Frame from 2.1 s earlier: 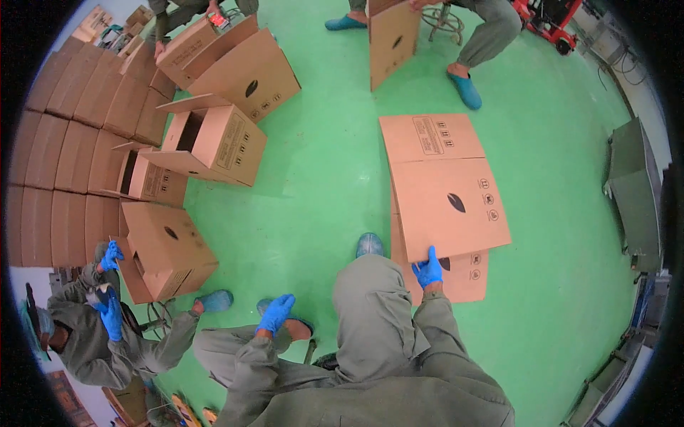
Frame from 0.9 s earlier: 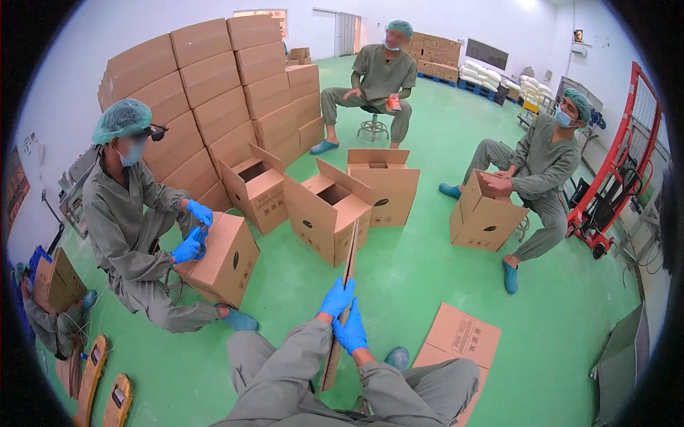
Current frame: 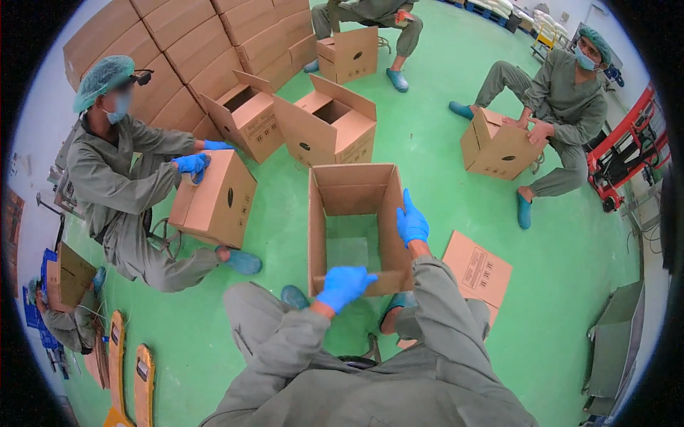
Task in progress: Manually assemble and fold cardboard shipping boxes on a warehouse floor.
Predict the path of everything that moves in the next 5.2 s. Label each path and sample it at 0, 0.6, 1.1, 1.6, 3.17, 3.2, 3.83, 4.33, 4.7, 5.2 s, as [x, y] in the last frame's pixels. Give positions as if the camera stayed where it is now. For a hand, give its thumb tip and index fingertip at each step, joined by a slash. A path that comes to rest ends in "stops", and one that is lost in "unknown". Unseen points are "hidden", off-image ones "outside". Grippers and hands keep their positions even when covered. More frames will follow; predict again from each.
brown cardboard box, initially flat: [358, 230] [355, 234] [347, 247] [311, 245] [273, 199] stops
left hand: [375, 281]/[363, 270] [365, 207]/[358, 155] [361, 277]/[357, 231] [284, 219]/[265, 207] [327, 276]/[311, 251] [324, 276]/[309, 250] [336, 310]/[327, 308] [354, 315]/[355, 312] [359, 321]/[357, 318] [356, 322]/[353, 320]
right hand: [403, 211]/[411, 192] [397, 212]/[405, 195] [390, 220]/[398, 205] [341, 215]/[353, 204] [370, 250]/[362, 249] [378, 251]/[370, 250] [400, 268]/[397, 258] [385, 266]/[382, 257] stops

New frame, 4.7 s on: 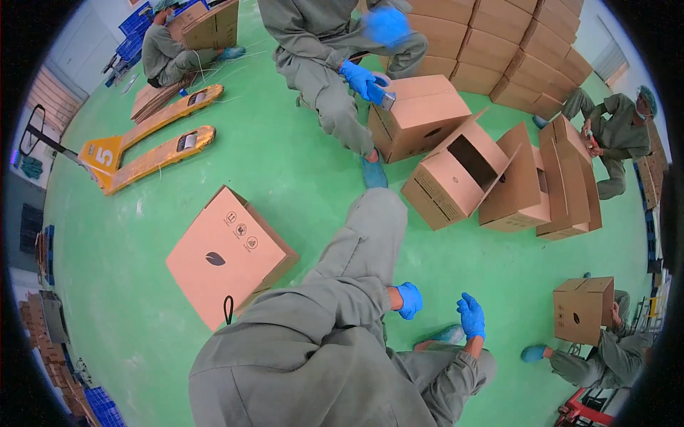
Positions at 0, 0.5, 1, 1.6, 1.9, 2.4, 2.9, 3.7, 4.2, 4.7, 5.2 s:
brown cardboard box with leaf logo: [230, 256] [230, 256] [230, 256] [230, 256] [226, 259] [228, 220] [260, 216] [271, 195] [273, 200] stops
left hand: [408, 314]/[407, 310] [405, 313]/[403, 309] [409, 313]/[407, 308] [362, 230]/[364, 205] [223, 306]/[217, 312] [208, 233]/[207, 232] [299, 275]/[291, 253] [296, 161]/[298, 169] [299, 191]/[307, 197] [299, 204]/[294, 186] [300, 208]/[284, 172]
right hand: [463, 302]/[466, 295] [465, 303]/[467, 296] [463, 306]/[467, 299] [469, 310]/[469, 303] [465, 308]/[466, 300] [469, 312]/[469, 306] [469, 314]/[470, 307] [467, 321]/[469, 314] [464, 318]/[466, 312] [452, 318]/[455, 311] [453, 318]/[457, 309]

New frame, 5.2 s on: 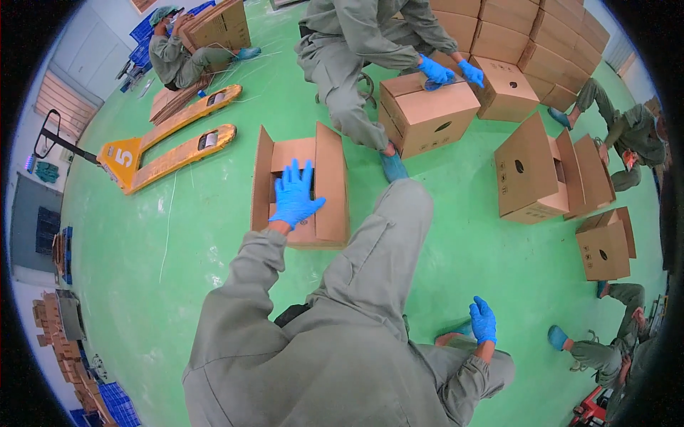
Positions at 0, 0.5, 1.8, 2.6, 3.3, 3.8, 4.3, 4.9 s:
brown cardboard box with leaf logo: [300, 189] [305, 190] [301, 203] [256, 195] [536, 123] [471, 117] stops
left hand: [322, 197]/[306, 162] [323, 183]/[290, 177] [291, 212]/[281, 215] [203, 207]/[199, 212] [488, 128]/[480, 111] [471, 227]/[475, 217] [441, 246]/[438, 234] [439, 249]/[437, 237]
right hand: [475, 307]/[479, 298] [394, 233]/[398, 209] [486, 302]/[489, 291] [474, 316]/[484, 303] [477, 310]/[484, 303] [467, 310]/[473, 305] [438, 291]/[443, 284] [445, 291]/[450, 283]

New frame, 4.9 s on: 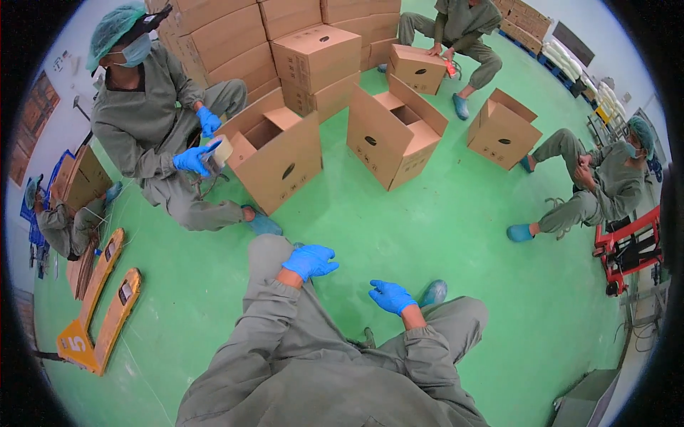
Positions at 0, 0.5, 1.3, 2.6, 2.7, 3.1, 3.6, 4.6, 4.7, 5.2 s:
left hand: [338, 267]/[331, 258] [339, 267]/[333, 258] [338, 267]/[331, 258] [344, 288]/[337, 281] [346, 292]/[341, 285] [353, 289]/[349, 281] [356, 288]/[351, 280] [363, 288]/[355, 282] [363, 289]/[356, 284] [366, 289]/[362, 283]

